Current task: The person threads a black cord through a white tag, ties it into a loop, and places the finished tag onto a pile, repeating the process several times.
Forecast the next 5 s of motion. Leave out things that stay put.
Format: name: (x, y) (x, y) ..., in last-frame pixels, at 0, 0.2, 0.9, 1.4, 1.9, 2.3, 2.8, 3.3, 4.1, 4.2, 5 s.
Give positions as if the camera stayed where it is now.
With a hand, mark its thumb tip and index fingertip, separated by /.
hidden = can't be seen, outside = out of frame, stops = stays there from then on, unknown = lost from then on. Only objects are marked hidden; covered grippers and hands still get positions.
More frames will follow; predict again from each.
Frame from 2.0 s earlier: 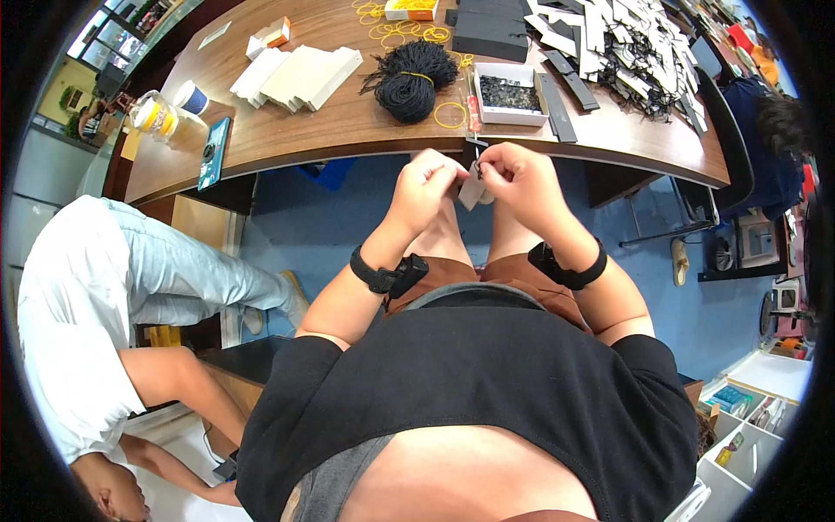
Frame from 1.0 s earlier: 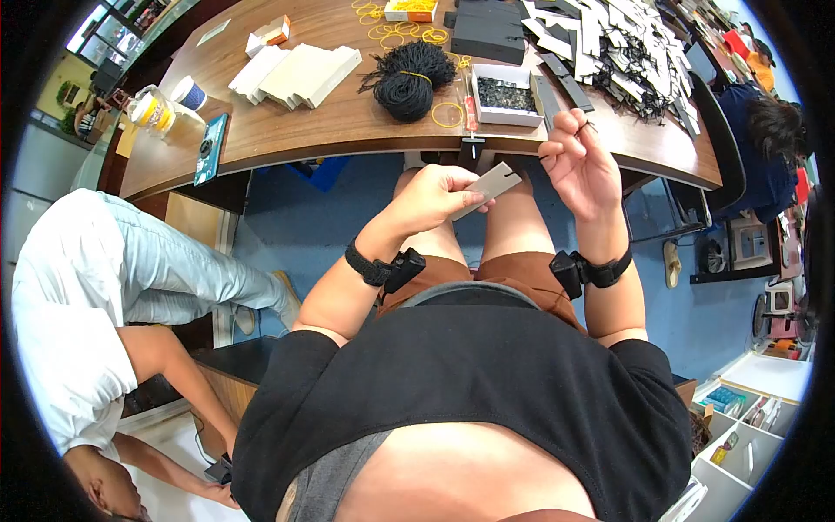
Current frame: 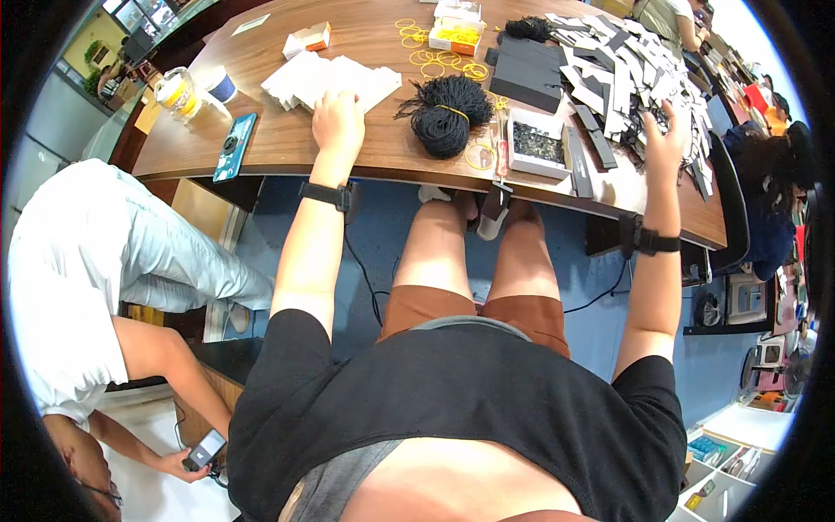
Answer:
white paper tag: hidden hidden (496, 227) (497, 227) (499, 198) stops
black cord: hidden hidden hidden hidden hidden (444, 140) (450, 171) (498, 214) (518, 221) (519, 223) (520, 230)
left hand: (360, 106)/(354, 99) (353, 100)/(350, 95) (485, 224)/(487, 220) (492, 222)/(487, 222) (470, 187)/(460, 194) (453, 176)/(458, 186) (443, 142)/(468, 150) (497, 202)/(507, 217) (517, 233)/(518, 245) (517, 240)/(520, 253) (501, 244)/(513, 241)
right hand: (647, 114)/(662, 102) (613, 144)/(616, 127) (497, 228)/(497, 227) (499, 224)/(500, 228) (461, 149)/(468, 145) (447, 139)/(449, 134) (460, 200)/(469, 199) (506, 222)/(509, 204) (528, 209)/(493, 219) (529, 207)/(491, 210) (532, 215)/(507, 217)

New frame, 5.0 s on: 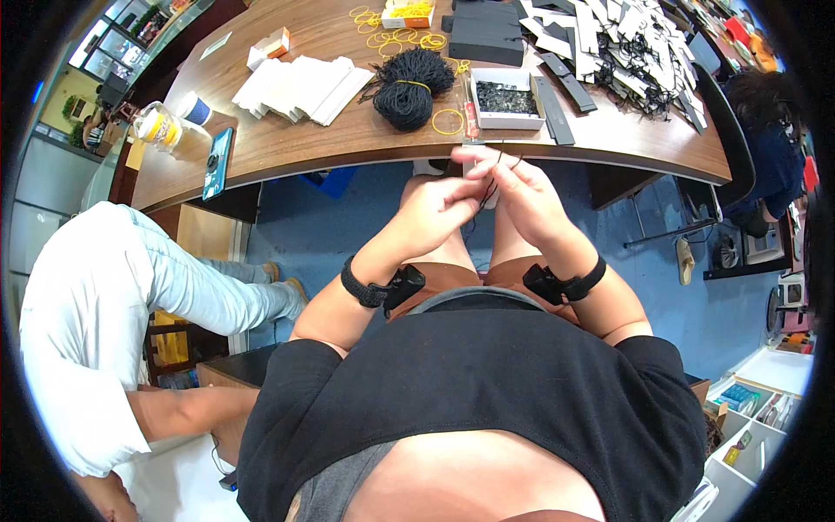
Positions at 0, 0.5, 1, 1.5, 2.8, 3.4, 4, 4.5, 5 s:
black cord: (491, 187) (493, 193) (486, 168) (467, 149) (471, 148) (477, 154) (476, 157) (477, 161) (478, 164)
left hand: (475, 204)/(488, 199) (481, 193)/(497, 190) (470, 180)/(475, 184) (453, 166)/(454, 166) (461, 163)/(467, 157) (464, 168)/(470, 162) (463, 170)/(470, 164) (465, 174)/(471, 167) (466, 178)/(475, 172)
right hand: (497, 168)/(472, 175) (490, 198)/(473, 180) (472, 169)/(449, 169) (519, 107)/(523, 105) (507, 144)/(478, 116) (506, 152)/(467, 126) (510, 155)/(469, 120) (506, 163)/(463, 126) (478, 176)/(469, 121)

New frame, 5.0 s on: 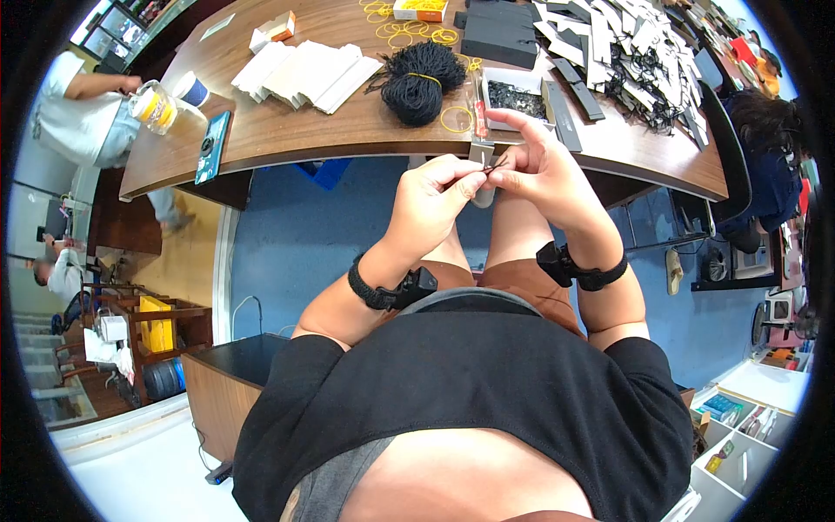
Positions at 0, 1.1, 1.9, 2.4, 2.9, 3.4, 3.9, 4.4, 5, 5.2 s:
black cord: (493, 166) (458, 187) (479, 189) (492, 203) (512, 199) (515, 197) (505, 194) (504, 179) (508, 192) (508, 200)
small black safety pin: (501, 161) hidden hidden hidden hidden hidden hidden (516, 180) hidden hidden
left hand: (480, 179)/(490, 174) (454, 160)/(455, 179) (480, 195)/(480, 187) (487, 210)/(490, 201) (508, 206)/(509, 201) (505, 201)/(512, 196) (497, 200)/(495, 198) (496, 185)/(499, 183) (500, 195)/(501, 196) (505, 195)/(507, 199)
right hand: (492, 178)/(487, 121) (517, 195)/(508, 177) (493, 195)/(495, 188) (502, 201)/(502, 226) (519, 211)/(524, 202) (529, 208)/(529, 196) (513, 198)/(517, 193) (528, 183)/(525, 186) (514, 199)/(512, 189) (514, 200)/(517, 192)

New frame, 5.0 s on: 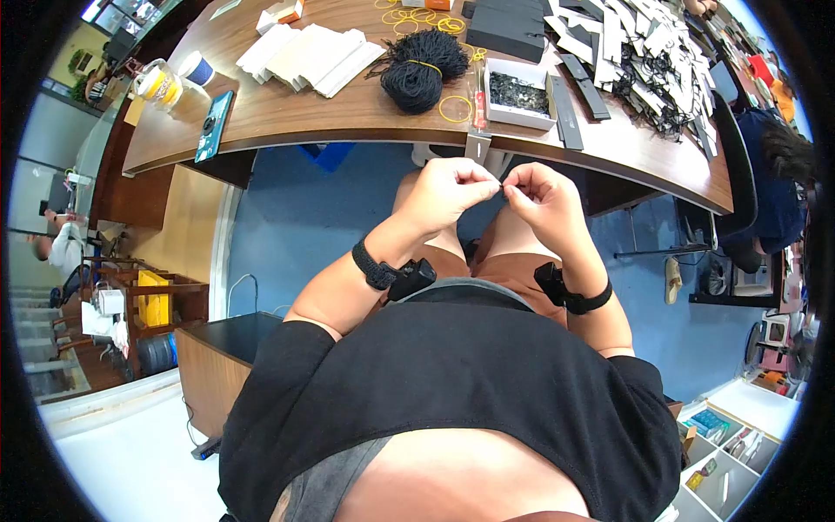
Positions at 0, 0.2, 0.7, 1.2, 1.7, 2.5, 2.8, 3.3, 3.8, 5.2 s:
white paper tag: (478, 147) (478, 147) (478, 147) (478, 147) (478, 147) (474, 150) (467, 159) (468, 168) (469, 170) (467, 183)
black cord: (501, 185) (499, 194) (480, 179) (477, 170) (478, 180) (481, 170) (473, 162) (470, 162) (477, 162) (474, 179)
left hand: (493, 189)/(493, 190) (497, 188)/(499, 193) (477, 174)/(477, 174) (469, 181)/(467, 177) (468, 176)/(467, 174) (471, 165)/(471, 166) (469, 166)/(471, 167) (471, 169)/(473, 172) (473, 170)/(475, 173) (470, 183)/(472, 186)
right hand: (506, 193)/(505, 183) (505, 194)/(509, 186) (488, 180)/(489, 168) (483, 177)/(485, 171) (489, 175)/(489, 175) (499, 156)/(507, 143) (485, 157)/(484, 145) (479, 159)/(480, 151) (483, 169)/(485, 156) (480, 173)/(484, 169)

